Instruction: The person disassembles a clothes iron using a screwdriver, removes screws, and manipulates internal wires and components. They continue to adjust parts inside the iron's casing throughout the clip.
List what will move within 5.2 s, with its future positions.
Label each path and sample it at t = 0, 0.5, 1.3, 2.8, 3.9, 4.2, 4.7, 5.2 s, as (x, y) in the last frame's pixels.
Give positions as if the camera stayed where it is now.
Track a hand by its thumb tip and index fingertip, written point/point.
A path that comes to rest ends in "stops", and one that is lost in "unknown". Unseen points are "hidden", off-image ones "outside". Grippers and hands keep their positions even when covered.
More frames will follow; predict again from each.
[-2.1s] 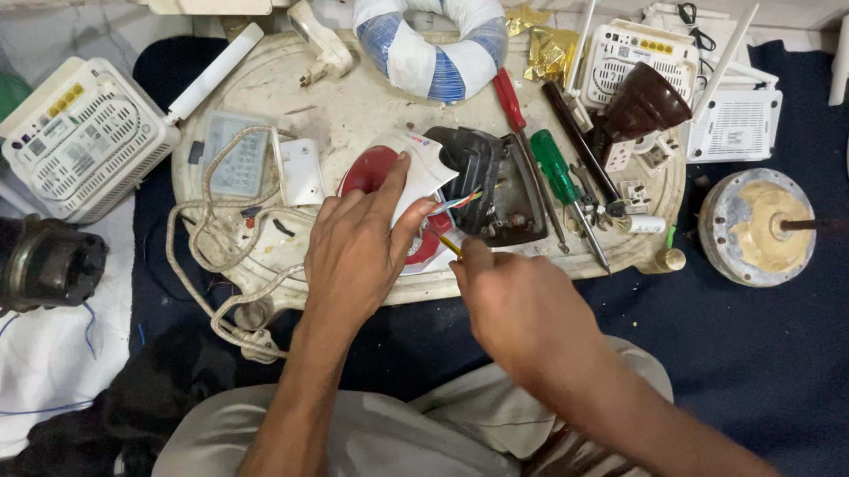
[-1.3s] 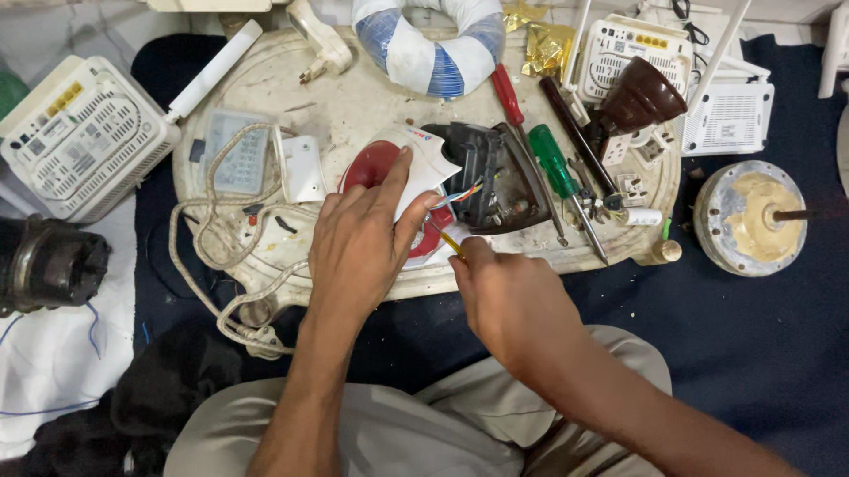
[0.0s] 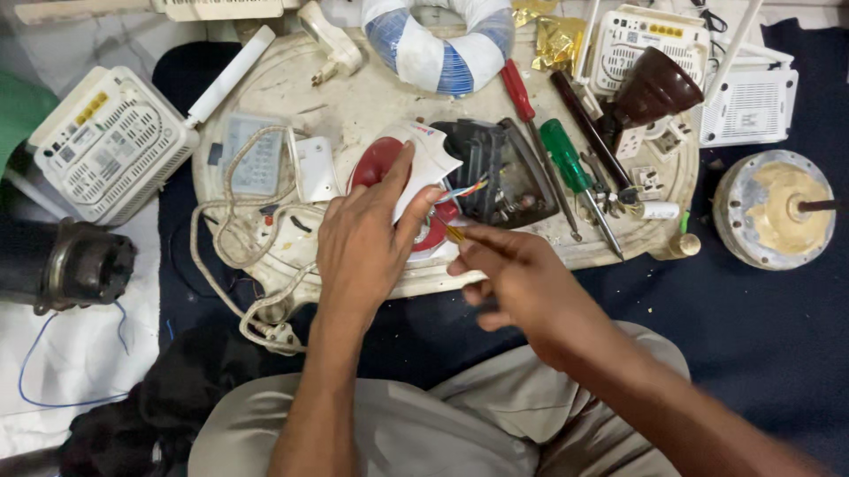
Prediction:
yellow screwdriver: (464, 238) (462, 233) (459, 224) (479, 233) (455, 218) (469, 222) (461, 214) (452, 207)
red and white iron housing: (406, 188) (411, 190) (407, 176) (402, 175) (405, 175) (402, 176) stops
left hand: (442, 196)/(411, 144) (441, 196)/(413, 148) (441, 185)/(410, 136) (436, 187)/(408, 138) (433, 180)/(402, 134) (433, 179)/(402, 134) (429, 173)/(399, 129) (428, 168)/(397, 127)
right hand: (472, 250)/(454, 246) (474, 284)/(477, 255) (466, 251)/(477, 237) (464, 240)/(463, 238) (451, 234)/(467, 224) (462, 229)/(457, 229) (455, 209)/(451, 233) (479, 242)/(467, 207)

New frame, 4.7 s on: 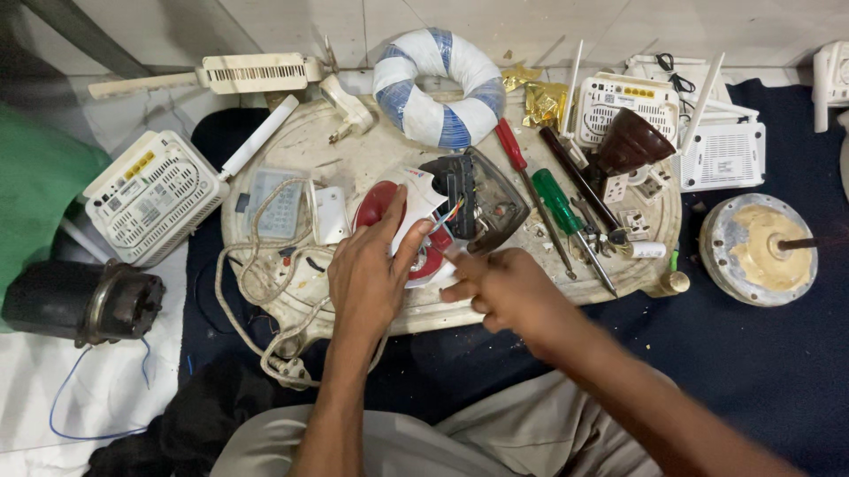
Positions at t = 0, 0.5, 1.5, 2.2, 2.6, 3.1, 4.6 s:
yellow screwdriver: (456, 262) (447, 255) (464, 268) (481, 252) (466, 252) (455, 253) (472, 300)
right hand: (451, 258)/(449, 280) (473, 286)/(461, 255) (458, 275)/(476, 263) (479, 264)/(492, 258) (434, 258)/(445, 242) (430, 252)/(441, 242) (467, 320)/(463, 296)

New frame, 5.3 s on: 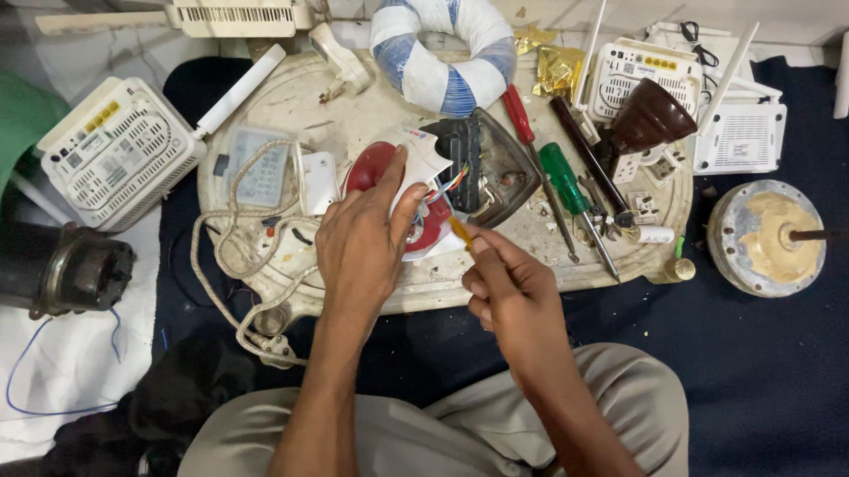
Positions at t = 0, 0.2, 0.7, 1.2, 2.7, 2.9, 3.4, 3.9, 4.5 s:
yellow screwdriver: (463, 235) (445, 237) (442, 237) (444, 238) hidden (455, 233) (435, 227) (463, 253) (451, 230)
right hand: (475, 247)/(455, 235) (460, 249)/(440, 234) (452, 253)/(437, 234) (455, 252)/(437, 237) (433, 260)/(444, 227) (444, 223)/(448, 228) (440, 249)/(454, 246) (438, 230)/(427, 243) (439, 238)/(438, 231)

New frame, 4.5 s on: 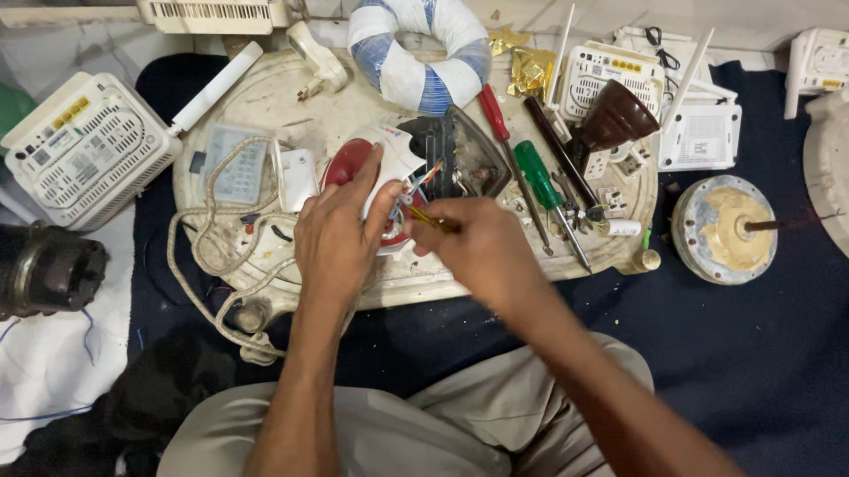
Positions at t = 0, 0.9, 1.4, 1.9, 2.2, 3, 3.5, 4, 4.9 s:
yellow screwdriver: (435, 221) (467, 246) (458, 235) (449, 225) (448, 222) (447, 216) (452, 212) (485, 216) (436, 205)
left hand: (401, 187)/(380, 149) (422, 179)/(394, 139) (423, 185)/(395, 147) (413, 181)/(388, 144) (408, 178)/(381, 141) (412, 181)/(384, 141) (414, 179)/(384, 140) (412, 175)/(384, 139) (408, 175)/(383, 138)
right hand: (424, 229)/(423, 222) (433, 226)/(423, 211) (436, 224)/(433, 212) (429, 223)/(427, 243) (442, 229)/(437, 210) (432, 225)/(457, 229) (436, 216)/(459, 209) (440, 224)/(450, 207) (402, 195)/(416, 183)

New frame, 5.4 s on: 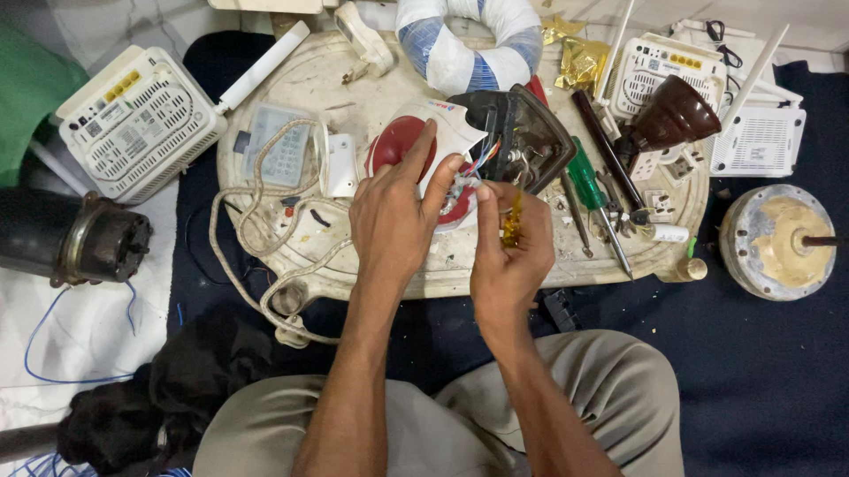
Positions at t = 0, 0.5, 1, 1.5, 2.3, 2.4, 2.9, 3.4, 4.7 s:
yellow screwdriver: (512, 223) (523, 285) (483, 271) (530, 260) (574, 189) (573, 198) (563, 216) (563, 236) (546, 240)
red and white iron housing: (424, 163) (426, 161) (425, 158) (423, 159) (411, 165) (409, 164) (405, 156) (407, 155) (414, 155)
metal iron soleplate: (537, 143) (537, 143) (537, 143) (537, 143) (524, 166) (518, 170) (519, 186) (516, 194) (518, 219)
black plastic inner cover: (491, 127) (491, 127) (491, 127) (491, 127) (491, 127) (487, 146) (495, 151) (497, 157) (492, 167)
left hand: (460, 164)/(429, 125) (455, 159)/(424, 122) (459, 159)/(425, 120) (457, 157)/(424, 118) (429, 153)/(416, 125) (424, 147)/(412, 119) (479, 191)/(470, 144) (476, 207)/(465, 184) (490, 195)/(464, 184)
right hand: (485, 193)/(490, 186) (504, 257)/(501, 257) (459, 267)/(460, 262) (502, 252)/(502, 257) (526, 182)/(563, 157) (523, 192)/(564, 166) (519, 208)/(566, 173) (517, 227)/(562, 188) (507, 258)/(543, 188)

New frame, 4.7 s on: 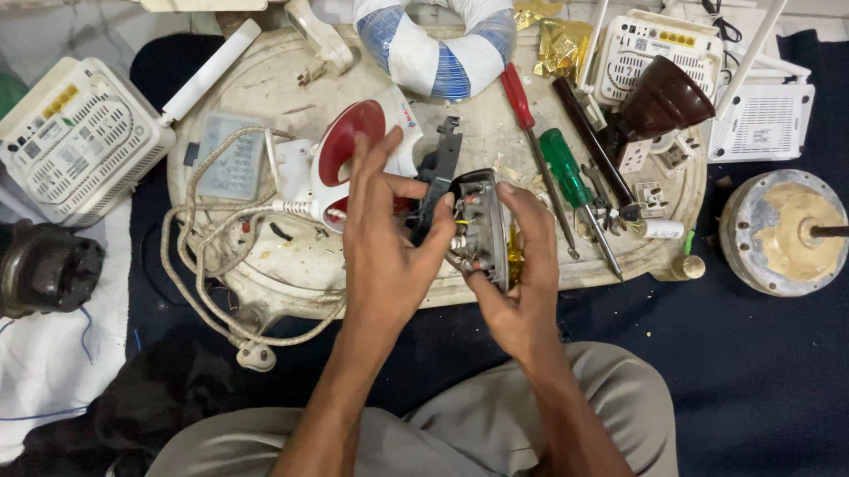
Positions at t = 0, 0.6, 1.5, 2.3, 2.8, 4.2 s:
yellow screwdriver: (513, 249) (523, 248) (560, 256) (550, 244) (544, 239) (523, 224)
black plastic inner cover: (438, 176) (447, 158) stops
left hand: (447, 203)/(415, 192) (471, 233)/(464, 204) (463, 223)/(462, 210) (461, 224)/(461, 210) (462, 225)/(460, 208) (466, 225)/(463, 199)
right hand: (474, 268)/(506, 193) (455, 268)/(515, 202) (538, 260)/(535, 226) (541, 256)/(525, 214) (527, 246)/(517, 214) (534, 235)/(502, 204)

